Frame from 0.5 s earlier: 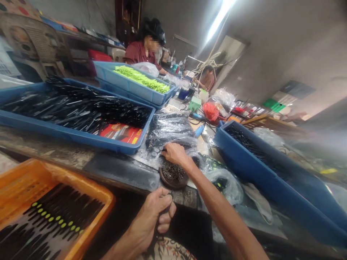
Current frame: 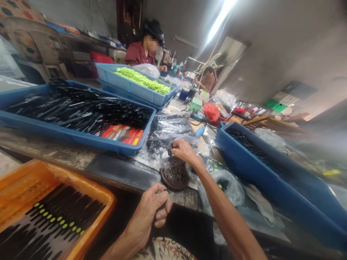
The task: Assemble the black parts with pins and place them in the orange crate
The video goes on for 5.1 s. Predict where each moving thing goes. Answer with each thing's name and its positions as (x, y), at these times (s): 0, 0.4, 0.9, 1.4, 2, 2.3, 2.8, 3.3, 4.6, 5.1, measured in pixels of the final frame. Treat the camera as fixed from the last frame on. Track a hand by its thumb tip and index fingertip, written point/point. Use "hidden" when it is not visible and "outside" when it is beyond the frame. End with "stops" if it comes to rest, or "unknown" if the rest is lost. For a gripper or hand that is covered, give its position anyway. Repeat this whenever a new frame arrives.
long black plastic handle part: (152, 230) (161, 223) (181, 202) (178, 203) (178, 206) (180, 207) (181, 210) (182, 210) (183, 216) (184, 214)
small round black piece: hidden (184, 179) (190, 198) (189, 200) (186, 203) (185, 206) (185, 210) (185, 209) (187, 213) (187, 212)
left hand: (169, 190)/(166, 193) (175, 193)/(171, 197) (186, 204)/(182, 207) (184, 203)/(181, 206) (185, 205)/(180, 209) (183, 209)/(179, 212) (181, 216)/(182, 217) (179, 216)/(183, 216) (193, 217)/(185, 214) (194, 214)/(186, 214)

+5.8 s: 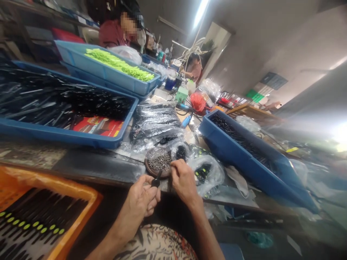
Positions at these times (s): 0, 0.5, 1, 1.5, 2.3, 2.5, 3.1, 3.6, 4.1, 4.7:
long black plastic handle part: (155, 185) (152, 184) (153, 185) (154, 187) (161, 189) (163, 194) (163, 205) (164, 205) (167, 205) (166, 207)
small round black piece: (156, 183) (153, 182) (154, 183) (156, 183) (163, 186) (165, 190) (170, 194) (170, 194) (172, 196) (173, 197)
left hand: (160, 185)/(157, 186) (157, 184)/(154, 185) (158, 185)/(154, 186) (161, 186)/(157, 187) (165, 193)/(162, 194) (168, 196)/(164, 195) (170, 194)/(166, 195) (172, 194)/(166, 195) (174, 195)/(169, 195) (173, 197)/(169, 197)
right hand: (176, 167)/(169, 167) (170, 168)/(166, 170) (169, 168)/(166, 170) (163, 180)/(163, 183) (164, 188)/(166, 183) (167, 187)/(166, 184) (171, 184)/(172, 192) (172, 184)/(174, 192) (175, 185)/(176, 194) (175, 187)/(176, 195)

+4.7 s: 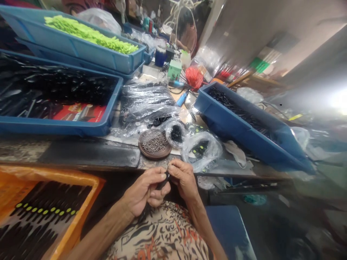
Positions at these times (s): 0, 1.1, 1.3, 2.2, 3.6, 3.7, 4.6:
long black plastic handle part: (161, 185) (158, 171) (159, 170) (162, 175) (161, 174) (162, 174) (157, 177)
small round black piece: (167, 176) (161, 166) (161, 165) (165, 168) (166, 167) (166, 166) (164, 163)
green-topped round cap: hidden hidden hidden hidden hidden (202, 147) (176, 169)
left hand: (167, 176)/(163, 176) (160, 168)/(162, 171) (160, 168)/(163, 171) (162, 169)/(164, 169) (166, 169)/(164, 169) (166, 168)/(164, 168) (164, 166)/(163, 166)
right hand: (169, 166)/(171, 174) (168, 166)/(166, 167) (166, 167)/(165, 169) (167, 171)/(174, 176) (189, 159)/(184, 159) (204, 154)/(197, 152) (178, 167)/(176, 174)

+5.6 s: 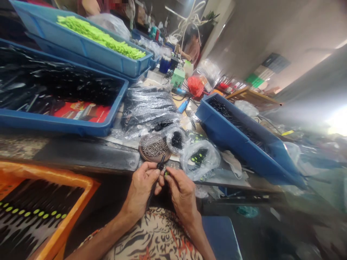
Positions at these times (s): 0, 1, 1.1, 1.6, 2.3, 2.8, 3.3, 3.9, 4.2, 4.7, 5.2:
long black plastic handle part: (155, 183) (157, 183) (157, 183) (160, 174) (160, 175) (160, 174) (161, 174) (159, 174) (160, 175) (159, 172) (161, 171)
right hand: (171, 176)/(164, 169) (168, 175)/(168, 167) (167, 175)/(167, 167) (167, 175)/(167, 167) (167, 175)/(167, 168) (168, 174)/(164, 175) (172, 165)/(167, 175) (165, 167)/(163, 161) (167, 165)/(163, 163) (165, 169)/(167, 166) (165, 172)/(166, 168)

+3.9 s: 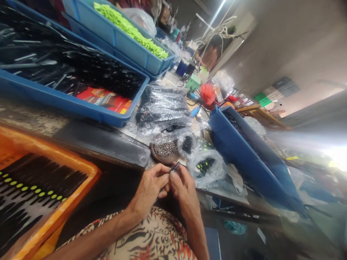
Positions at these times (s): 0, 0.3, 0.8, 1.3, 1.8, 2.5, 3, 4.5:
long black plastic handle part: (170, 174) (171, 175) (170, 172) (173, 172) (173, 173) (164, 178) (163, 180) (158, 194)
green-topped round cap: hidden hidden (173, 171) hidden hidden (169, 158) (165, 164) (164, 170)
left hand: (173, 174)/(173, 175) (174, 174)/(172, 176) (171, 171)/(171, 171) (173, 175)/(174, 174) (173, 173)/(175, 173) (170, 166)/(169, 160) (163, 181)/(164, 181) (162, 189)/(166, 180)
right hand: (177, 169)/(174, 162) (180, 167)/(174, 164) (176, 171)/(178, 168) (176, 174)/(177, 170) (180, 171)/(178, 172) (163, 184)/(165, 195) (161, 191)/(165, 201) (160, 200)/(157, 204)

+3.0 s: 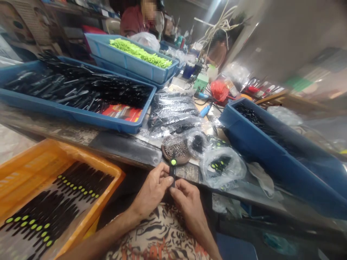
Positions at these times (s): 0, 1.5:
long black plastic handle part: (172, 178) (169, 190)
right hand: (172, 188)/(176, 197) (170, 196)/(169, 199)

